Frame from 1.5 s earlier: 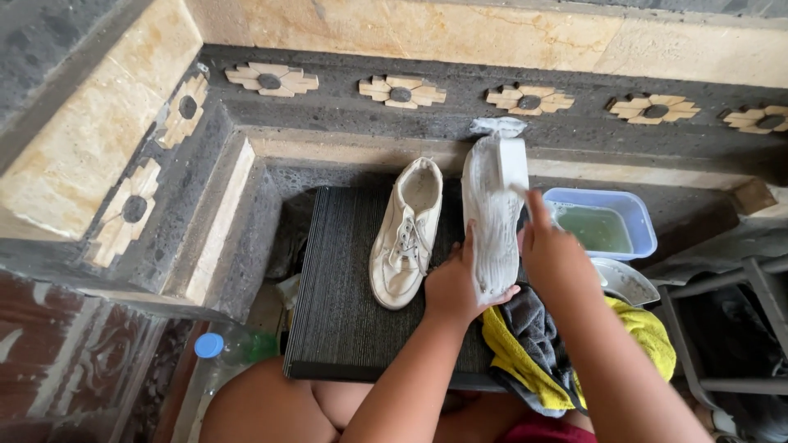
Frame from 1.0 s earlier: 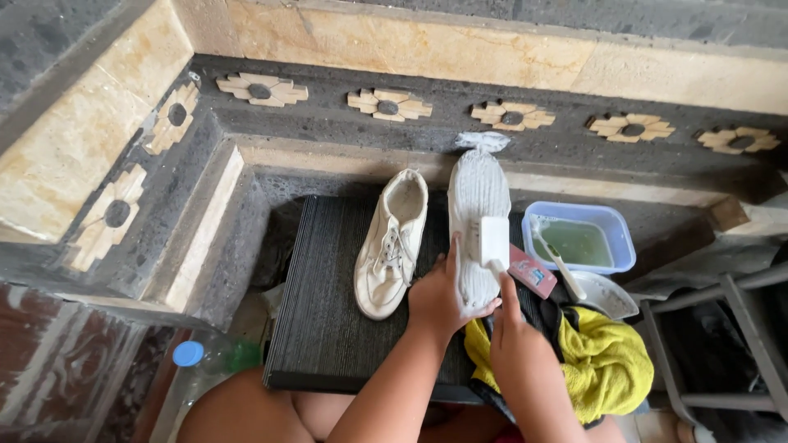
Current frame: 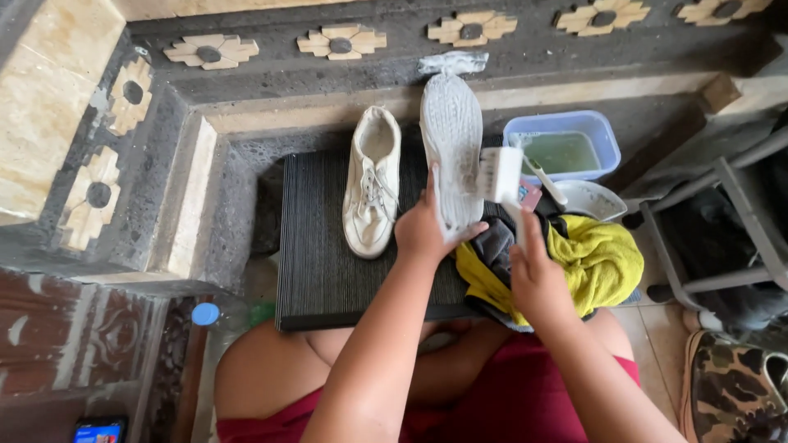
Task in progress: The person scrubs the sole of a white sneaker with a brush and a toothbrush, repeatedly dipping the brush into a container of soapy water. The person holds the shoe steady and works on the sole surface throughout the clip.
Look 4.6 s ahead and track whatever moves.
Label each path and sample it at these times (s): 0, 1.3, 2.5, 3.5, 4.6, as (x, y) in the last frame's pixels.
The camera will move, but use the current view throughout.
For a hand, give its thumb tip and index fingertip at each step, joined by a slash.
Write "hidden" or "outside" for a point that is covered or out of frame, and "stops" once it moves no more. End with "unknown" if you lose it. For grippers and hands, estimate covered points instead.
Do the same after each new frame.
white scrub brush with handle: (510, 203) (578, 191) (565, 167) (560, 165) (565, 161)
left hand: (485, 228)/(431, 163) (526, 195)/(520, 169) (541, 180)/(510, 163) (556, 171)/(518, 153) (555, 182)/(513, 156)
right hand: (513, 251)/(524, 210) (573, 236)/(586, 198) (567, 210)/(568, 176) (581, 208)/(571, 172) (587, 206)/(581, 169)

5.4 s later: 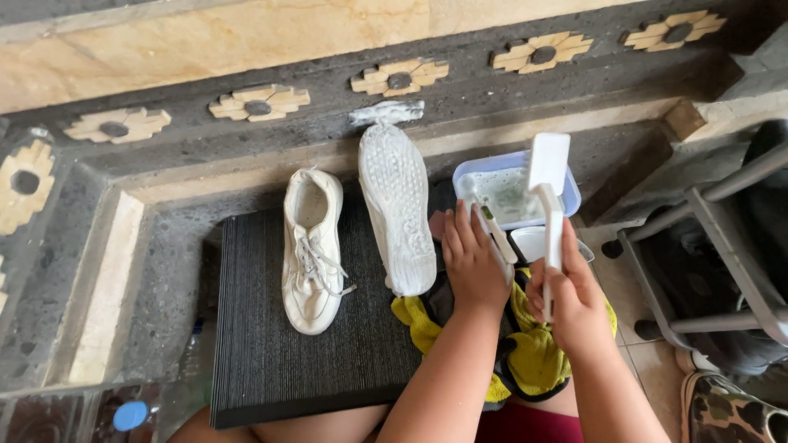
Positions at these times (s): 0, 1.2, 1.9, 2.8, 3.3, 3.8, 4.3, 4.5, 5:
white scrub brush with handle: (548, 193) (427, 271) (429, 285) (412, 233) (410, 244) (426, 271) (430, 285) (431, 235) (412, 273)
left hand: (495, 229)/(471, 204) (448, 279)/(380, 226) (417, 266)/(384, 215) (423, 267)/(382, 218) (418, 260)/(381, 221) (434, 265)/(379, 222) (432, 268)/(381, 221) (443, 278)/(382, 220) (409, 276)/(383, 220)
right hand: (550, 273)/(566, 219) (454, 342)/(466, 282) (434, 324)/(435, 290) (419, 261)/(417, 232) (415, 274)/(416, 243) (427, 307)/(429, 272) (433, 331)/(430, 288) (433, 264)/(437, 232) (414, 315)/(418, 275)

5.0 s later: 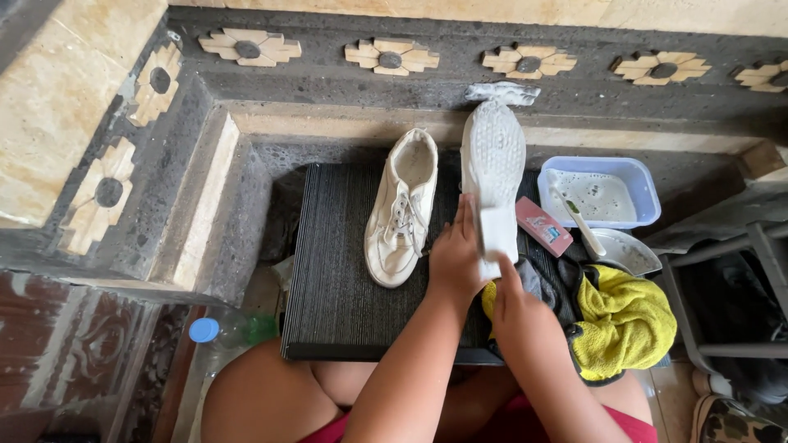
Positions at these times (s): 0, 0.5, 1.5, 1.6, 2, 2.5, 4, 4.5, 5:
white scrub brush with handle: (499, 252) (499, 272) (512, 262) (516, 265) (518, 261) (500, 214) (502, 259) (506, 246) (509, 220)
left hand: (476, 258)/(469, 199) (489, 255)/(468, 199) (492, 267)/(470, 196) (488, 265)/(470, 197) (478, 269)/(477, 197) (491, 257)/(462, 194) (499, 248)/(464, 205) (496, 244)/(465, 200) (490, 259)/(461, 200)
right hand: (497, 291)/(502, 255) (502, 310)/(502, 277) (524, 296)/(517, 259) (525, 296)/(520, 261) (532, 301)/(522, 261) (510, 235)/(503, 214) (513, 292)/(508, 264) (509, 283)/(512, 254) (516, 257)/(510, 226)

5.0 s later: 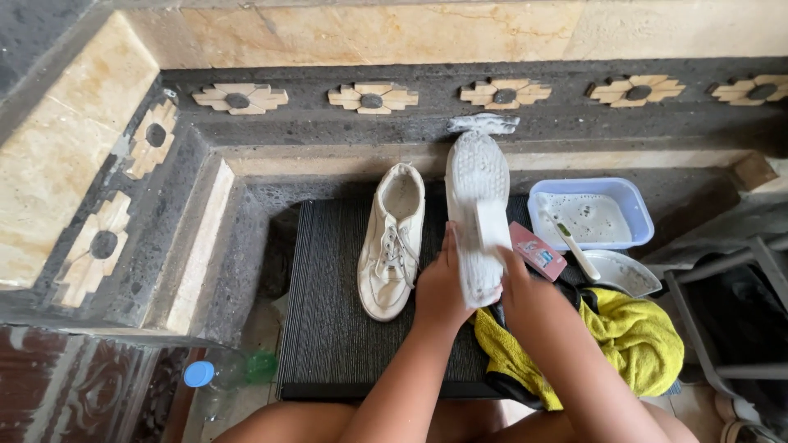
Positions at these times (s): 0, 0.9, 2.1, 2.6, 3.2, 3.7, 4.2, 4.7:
white scrub brush with handle: (497, 246) (491, 212) (493, 274) (479, 219) (484, 215) (489, 256) (501, 259) (517, 246)
right hand: (507, 284)/(499, 252) (500, 243)/(497, 213) (501, 312)/(497, 276) (486, 249)/(484, 216) (490, 249)/(486, 219) (503, 299)/(510, 247) (516, 314)/(522, 270) (534, 306)/(530, 262)

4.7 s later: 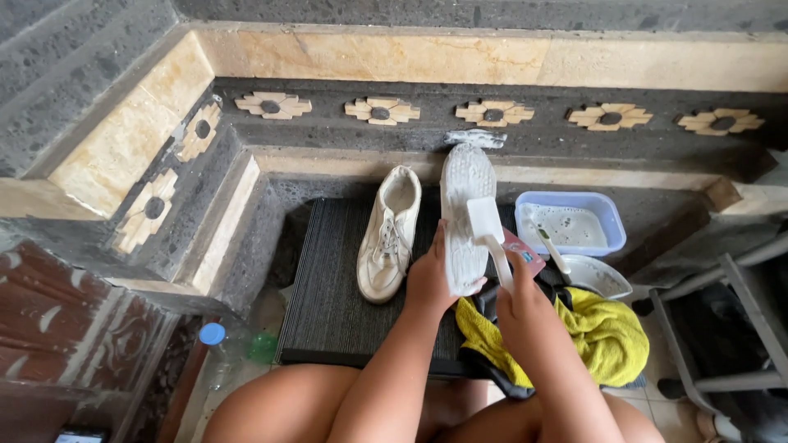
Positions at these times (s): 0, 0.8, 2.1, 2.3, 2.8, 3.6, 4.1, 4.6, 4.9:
white scrub brush with handle: (492, 242) (487, 224) (479, 234) (474, 217) (470, 216) (469, 256) (485, 211) (484, 184) (483, 245)
left hand: (484, 283)/(441, 222) (480, 280)/(446, 225) (477, 279)/(441, 226) (472, 274)/(442, 227) (460, 275)/(445, 226) (457, 276)/(444, 224) (455, 277)/(445, 223) (482, 280)/(446, 224) (480, 280)/(445, 224)
right hand: (504, 295)/(504, 258) (518, 290)/(515, 275) (489, 284)/(500, 240) (488, 282)/(485, 234) (479, 268)/(483, 229) (468, 306)/(468, 263) (489, 255)/(498, 221) (489, 218)/(494, 189) (489, 278)/(492, 250)

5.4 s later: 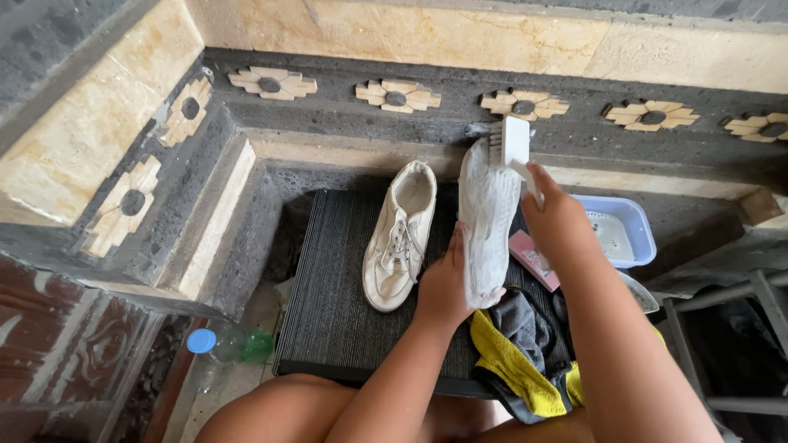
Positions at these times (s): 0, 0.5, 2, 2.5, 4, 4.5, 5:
white scrub brush with handle: (520, 166) (538, 234) (507, 173) (494, 163) (508, 293) (530, 206) (529, 178)
right hand: (530, 198)/(530, 169) (544, 314)/(565, 302) (520, 218)/(524, 192) (506, 207)/(517, 176) (535, 379)/(529, 349) (539, 305)/(531, 242) (538, 242)/(553, 190)

